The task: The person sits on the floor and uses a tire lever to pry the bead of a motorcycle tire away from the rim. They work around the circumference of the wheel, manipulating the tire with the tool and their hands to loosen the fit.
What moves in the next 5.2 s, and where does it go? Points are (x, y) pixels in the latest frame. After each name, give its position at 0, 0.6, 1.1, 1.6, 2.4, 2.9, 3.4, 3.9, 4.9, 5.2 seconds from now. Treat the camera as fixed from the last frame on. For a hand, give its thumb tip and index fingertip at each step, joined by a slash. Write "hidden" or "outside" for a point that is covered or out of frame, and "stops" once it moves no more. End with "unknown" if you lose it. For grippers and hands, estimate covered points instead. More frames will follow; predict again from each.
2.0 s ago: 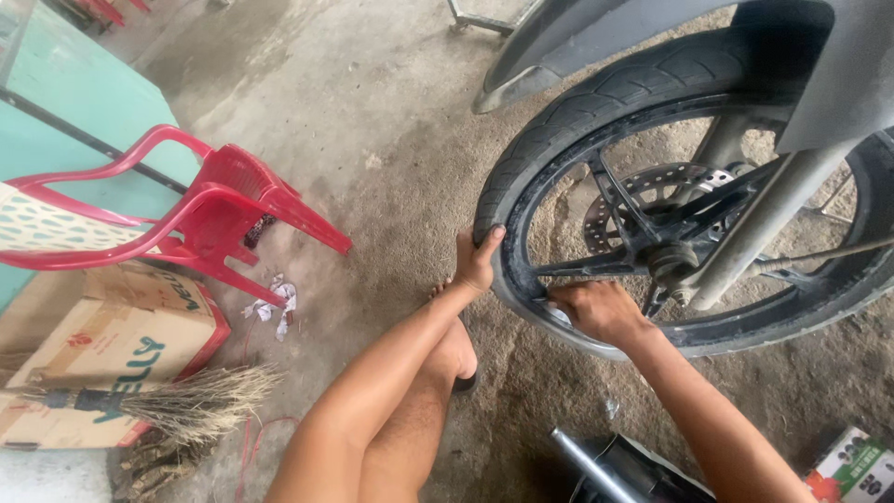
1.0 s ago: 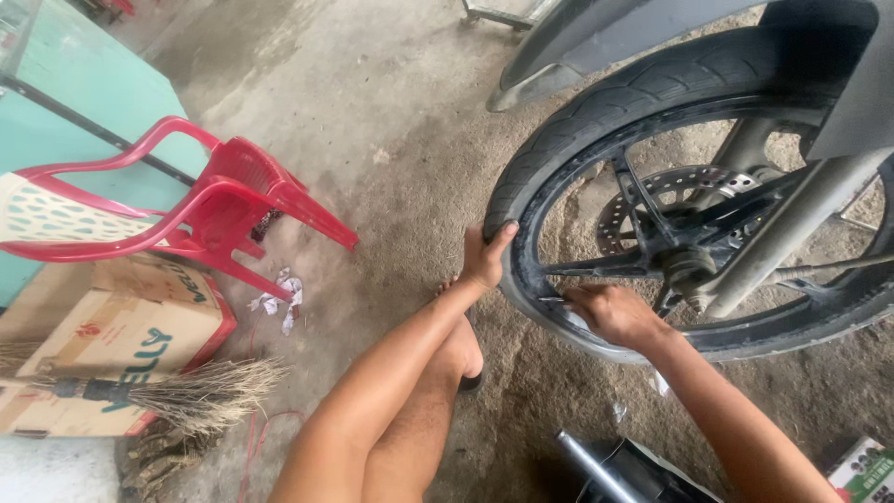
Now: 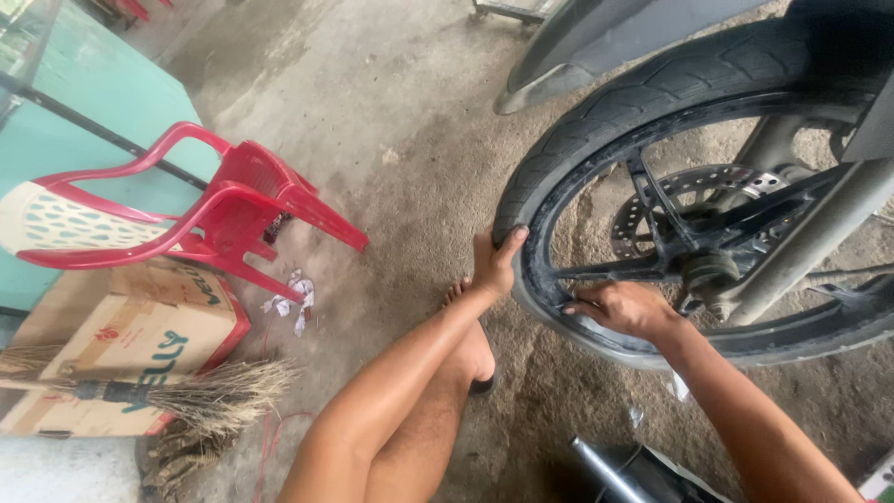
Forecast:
metal tire lever: (583, 300) (581, 313) (568, 329) (539, 324) (537, 354) (578, 303) (565, 297) (556, 290) (576, 262) (574, 258)
left hand: (527, 227)/(517, 246) (535, 219)/(520, 242) (524, 239)/(515, 259) (531, 224)/(516, 243) (554, 191)/(531, 205) (496, 221)/(522, 221) (496, 222)/(502, 227) (493, 231)/(513, 241) (576, 237)/(502, 187) (571, 235)/(500, 191)
right hand: (564, 308)/(578, 312) (580, 325)/(590, 330) (563, 335)/(560, 355) (533, 333)/(530, 338) (550, 380)/(547, 358) (578, 311)/(573, 301) (565, 301)/(568, 306) (554, 307)/(560, 310) (565, 260)/(559, 266) (561, 261)/(553, 260)

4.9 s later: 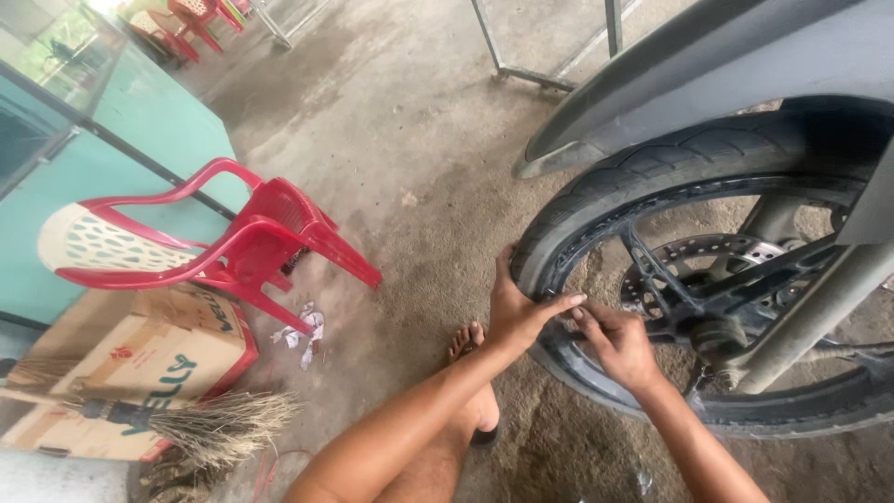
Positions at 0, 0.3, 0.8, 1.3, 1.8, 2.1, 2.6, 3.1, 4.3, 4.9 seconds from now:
metal tire lever: (587, 316) (585, 312) (577, 314) (570, 305) (596, 303) (593, 305) (554, 317) (526, 313) (560, 419) (560, 419)
left hand: (588, 293)/(519, 240) (583, 291)/(517, 243) (569, 293)/(523, 253) (565, 287)/(520, 250) (584, 293)/(527, 251) (579, 290)/(533, 261) (538, 280)/(533, 258) (515, 228)/(539, 255) (510, 235)/(541, 251) (516, 240)/(529, 254)
right hand: (577, 312)/(570, 318) (572, 314)/(564, 311) (564, 319)/(560, 321) (559, 321)/(556, 318) (578, 310)/(575, 300) (573, 313)/(569, 303) (557, 325)/(543, 326) (521, 317)/(510, 324) (570, 347)/(587, 319) (542, 352)/(562, 308)

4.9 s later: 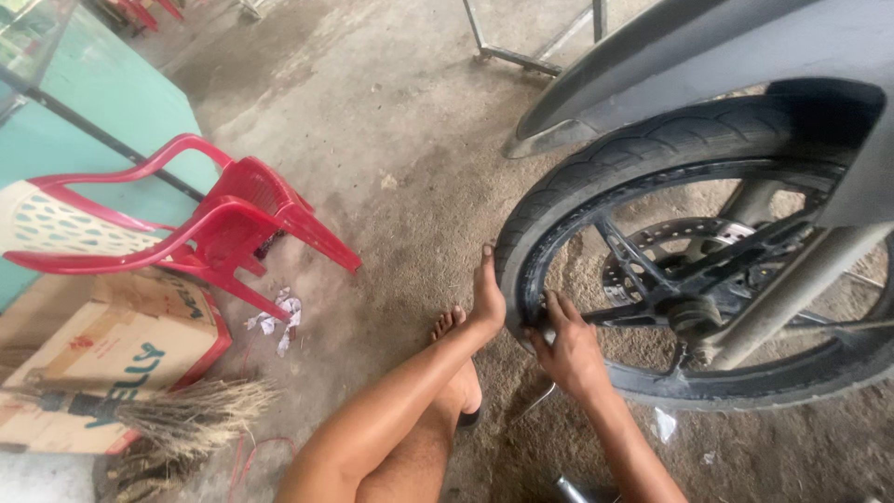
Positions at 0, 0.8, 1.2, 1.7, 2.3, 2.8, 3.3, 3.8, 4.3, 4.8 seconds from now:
motorcycle front wheel with tire: (698, 272) (704, 281) (701, 276) (702, 269) (694, 253) (691, 266) (683, 267) (700, 276) (710, 267) (711, 266)
left hand: (501, 229)/(513, 243) (489, 252)/(509, 256) (481, 264)/(513, 277) (480, 251)/(489, 248) (479, 290)/(492, 275) (492, 340)/(506, 331) (461, 358)/(471, 333) (478, 260)/(494, 284) (510, 317)/(513, 316) (488, 280)/(485, 291)
right hand: (524, 341)/(544, 297) (522, 355)/(543, 299) (539, 335)/(539, 325) (550, 351)/(553, 326) (588, 371)/(597, 351) (751, 383)/(696, 359) (844, 404)/(776, 365) (861, 401)/(813, 367) (758, 409)/(739, 404) (583, 357)/(578, 348)

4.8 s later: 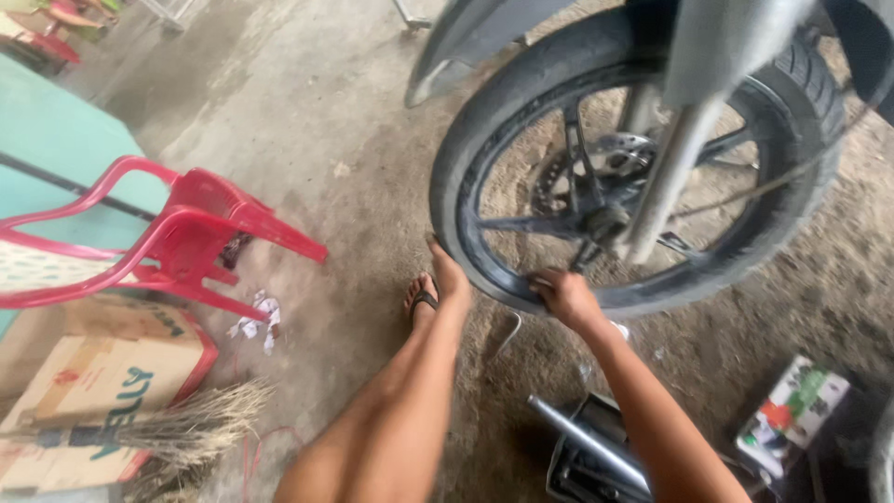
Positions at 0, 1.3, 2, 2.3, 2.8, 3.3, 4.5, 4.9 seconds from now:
motorcycle front wheel with tire: (626, 179) (624, 178) (629, 213) (607, 206) (601, 210) (598, 204) (616, 208) (614, 217)
small metal wrench: hidden hidden hidden hidden hidden hidden (531, 305) (509, 309)
left hand: (432, 231)/(437, 244) (457, 225)/(432, 215) (480, 293)/(466, 255) (448, 258)/(443, 243) (474, 250)/(484, 235) (460, 249)/(478, 229) (422, 242)/(477, 232) (429, 238)/(458, 224)
right hand: (534, 286)/(529, 279) (509, 279)/(511, 272) (505, 302)/(505, 295) (516, 295)/(512, 278) (509, 282)/(502, 293) (763, 401)/(774, 386) (531, 328)/(529, 307) (509, 338)/(501, 297)

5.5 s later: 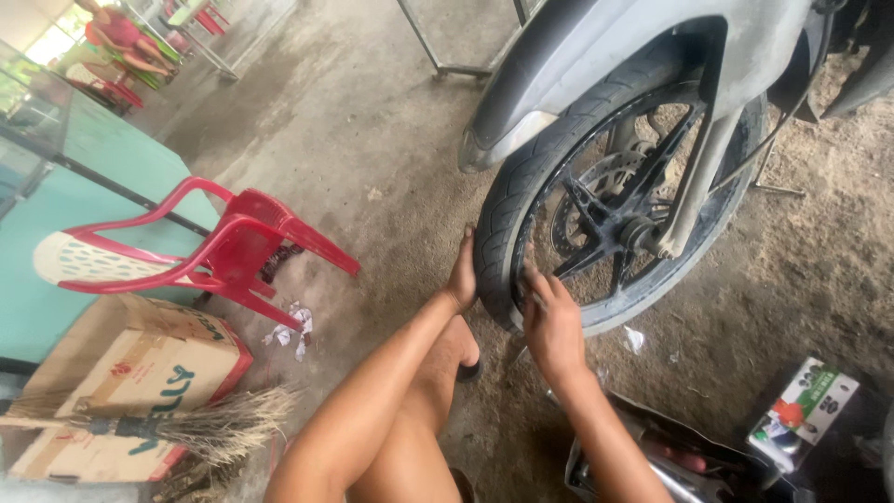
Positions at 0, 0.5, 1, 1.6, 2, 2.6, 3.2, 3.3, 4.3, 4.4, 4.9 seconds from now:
left hand: (479, 212)/(497, 213) (467, 225)/(500, 217) (474, 223)/(503, 219) (474, 226)/(509, 225) (470, 218)/(493, 214) (469, 217)/(495, 214) (472, 226)/(506, 221) (471, 225)/(508, 221) (473, 219)/(493, 216) (470, 219)/(487, 218) (471, 212)/(487, 211)
right hand: (524, 289)/(521, 276) (522, 313)/(523, 305) (552, 321)/(546, 316) (558, 324)/(550, 314) (580, 306)/(560, 296) (558, 319)/(554, 315) (544, 318)/(530, 312) (532, 307)/(516, 302) (533, 314)/(528, 306) (540, 303)/(535, 293) (548, 310)/(536, 302)

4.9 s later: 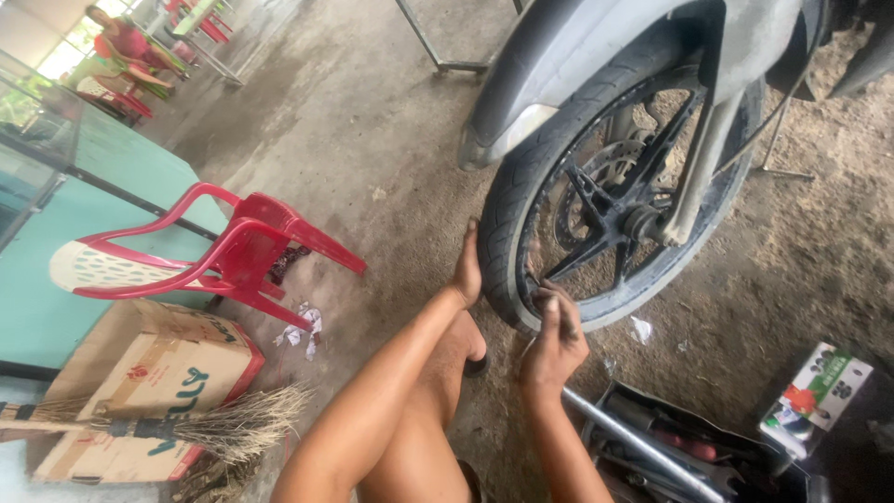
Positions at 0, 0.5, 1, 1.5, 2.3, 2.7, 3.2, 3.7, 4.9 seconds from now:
motorcycle front wheel with tire: (623, 187) (625, 189) (624, 191) (622, 187) (623, 188) (619, 190) (622, 187) (616, 190) (595, 193)
small metal wrench: (539, 286) (538, 287) (537, 288) (536, 289) (539, 300) (544, 292) (549, 297) (544, 296) (696, 327)
left hand: (474, 208)/(490, 207) (476, 212)/(494, 213) (477, 211)/(496, 211) (472, 223)/(505, 215) (473, 216)/(495, 213) (475, 208)/(501, 208) (469, 211)/(485, 210) (466, 218)/(479, 215) (464, 215)/(508, 225)
right hand: (553, 304)/(541, 297) (547, 295)/(530, 289) (542, 292)/(529, 285) (542, 305)/(534, 292) (561, 325)/(558, 314) (579, 310)/(564, 304) (548, 309)/(551, 305) (578, 316)/(563, 309) outside

